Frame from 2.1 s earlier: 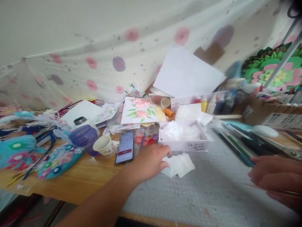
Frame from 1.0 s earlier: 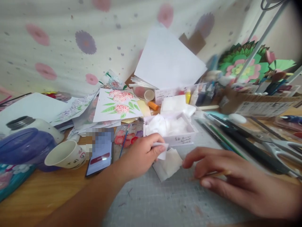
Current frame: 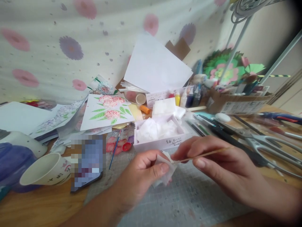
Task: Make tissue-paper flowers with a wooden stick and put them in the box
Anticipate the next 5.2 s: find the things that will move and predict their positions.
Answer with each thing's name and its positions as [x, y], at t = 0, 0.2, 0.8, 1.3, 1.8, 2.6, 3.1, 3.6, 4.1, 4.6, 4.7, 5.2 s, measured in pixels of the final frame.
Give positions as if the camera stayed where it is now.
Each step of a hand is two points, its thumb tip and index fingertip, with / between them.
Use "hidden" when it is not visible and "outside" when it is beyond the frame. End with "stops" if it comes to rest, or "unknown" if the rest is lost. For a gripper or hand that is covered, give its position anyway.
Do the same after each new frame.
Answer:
thin wooden stick: [201, 156] [201, 156] [202, 159] [200, 164] [201, 164] [199, 163] [202, 163] [199, 166] [200, 164] [201, 165] stops
white tissue-paper square: [165, 169] [166, 170] [165, 171] [165, 173] [165, 174] [165, 175] [165, 175] [165, 174] [163, 175] [163, 170] [163, 170] [166, 176]
left hand: [170, 165]/[171, 173] [172, 167]/[173, 175] [171, 169]/[172, 173] [172, 171]/[171, 174] [174, 173]/[171, 175] [172, 168]/[169, 173] [169, 167]/[168, 170] [176, 174]/[171, 174] [173, 171]/[170, 172] [173, 172]/[173, 175] [173, 172]/[173, 175] [175, 177]/[172, 180]
right hand: [193, 160]/[190, 160] [194, 162]/[192, 162] [196, 164]/[194, 166] [194, 172]/[192, 173] [195, 171]/[194, 173] [195, 170]/[192, 172] [194, 168]/[192, 171] [194, 175]/[189, 172] [193, 170]/[189, 172] [194, 171]/[193, 174] [194, 172]/[193, 175] [194, 174]/[191, 174]

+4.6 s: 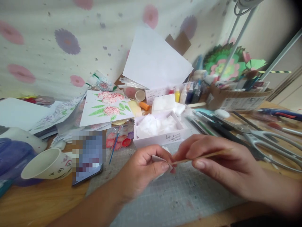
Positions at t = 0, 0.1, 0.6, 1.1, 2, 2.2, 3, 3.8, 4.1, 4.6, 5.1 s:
white tissue-paper square: [162, 163] [162, 164] [164, 169] [165, 170] [164, 172] stops
left hand: [171, 165]/[172, 168] [172, 165]/[172, 168] [174, 170]/[171, 173] [173, 172]/[171, 175] [172, 170]/[171, 173] [173, 171]/[170, 174] [173, 174]/[172, 176] stops
right hand: [192, 163]/[191, 166] [192, 164]/[191, 166] [192, 166]/[189, 166] [192, 168]/[190, 170] [191, 168]/[188, 169] [191, 169]/[188, 170] [192, 168]/[188, 169] [193, 171]/[190, 171] stops

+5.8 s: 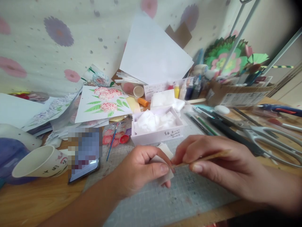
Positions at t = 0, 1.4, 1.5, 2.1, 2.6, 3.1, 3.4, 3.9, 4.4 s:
thin wooden stick: [200, 160] [197, 158] [197, 158] [196, 160] [197, 158] [194, 157] [198, 150] [195, 157] [192, 155]
white tissue-paper square: [163, 171] [164, 170] [164, 171] [164, 170] [163, 166] [161, 160] [161, 155] [163, 152] [165, 153]
left hand: [172, 168]/[172, 173] [173, 167]/[172, 173] [173, 167]/[172, 174] [171, 168]/[172, 174] [171, 164]/[173, 170] [173, 164]/[165, 159] [152, 149]/[150, 150] [166, 160]/[164, 171] [165, 160]/[164, 167]
right hand: [190, 168]/[189, 170] [187, 165]/[187, 168] [187, 166]/[187, 168] [188, 167]/[187, 170] [189, 166]/[186, 168] [189, 162]/[187, 166] [193, 156]/[190, 159] [187, 162]/[179, 164] [186, 161]/[179, 164]

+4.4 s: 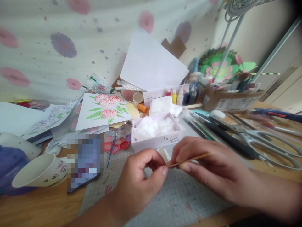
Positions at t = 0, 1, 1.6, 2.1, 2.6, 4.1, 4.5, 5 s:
thin wooden stick: [189, 160] [209, 149] [199, 121] [182, 121] [192, 120] [186, 150] [185, 149] [182, 147]
white tissue-paper square: [164, 159] [171, 161] [159, 134] [156, 128] [161, 128] hidden hidden hidden
left hand: [164, 165]/[163, 172] [159, 161]/[157, 168] [136, 137]/[136, 140] [138, 136]/[141, 137] [141, 137]/[144, 135] [159, 157]/[163, 163] [159, 153]/[161, 153] [166, 159]/[162, 158]
right hand: [183, 165]/[177, 169] [204, 154]/[199, 159] [193, 122]/[192, 126] [178, 123]/[177, 125] [186, 122]/[185, 125] [182, 152]/[182, 155] [180, 153]/[179, 156] [177, 151]/[175, 153]

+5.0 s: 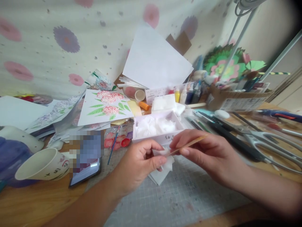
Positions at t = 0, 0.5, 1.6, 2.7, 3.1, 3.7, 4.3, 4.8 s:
thin wooden stick: [186, 146] [196, 150] [195, 153] [195, 153] [195, 154] [195, 152] [195, 154] [201, 160]
white tissue-paper square: [163, 157] [160, 159] [157, 161] [158, 161] [158, 161] [158, 161] [159, 161] [160, 158]
left hand: [168, 157]/[164, 157] [165, 157]/[166, 159] [164, 156]/[164, 166] [165, 156]/[165, 165] [165, 156]/[165, 164] [165, 157]/[166, 166] [166, 158]/[165, 165] [163, 149]/[163, 162]
right hand: [181, 150]/[179, 152] [189, 155]/[187, 156] [187, 159]/[183, 160] [187, 160]/[184, 161] [185, 160]/[183, 162] [187, 159]/[185, 160] [186, 160]/[184, 160] [190, 165]/[189, 167]

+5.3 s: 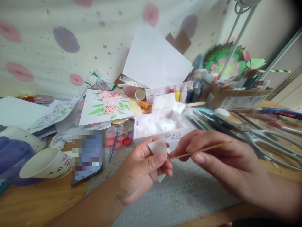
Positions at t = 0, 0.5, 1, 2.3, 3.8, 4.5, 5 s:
thin wooden stick: [199, 151] [199, 152] [198, 151] [196, 149] [199, 146] [193, 151] [192, 151]
white tissue-paper square: [159, 150] [158, 150] [158, 150] [159, 150] [161, 159] [165, 163] [164, 163]
left hand: [167, 155]/[168, 150] [169, 156]/[165, 159] [170, 156]/[167, 154] [171, 155]/[165, 150] [156, 142]/[153, 145] [168, 161]/[167, 165] [166, 160]/[165, 166]
right hand: [192, 157]/[190, 159] [191, 160]/[189, 162] [189, 159]/[189, 160] [188, 155]/[187, 156] [188, 154]/[183, 156] [186, 158]/[180, 159] [186, 157]/[180, 161]

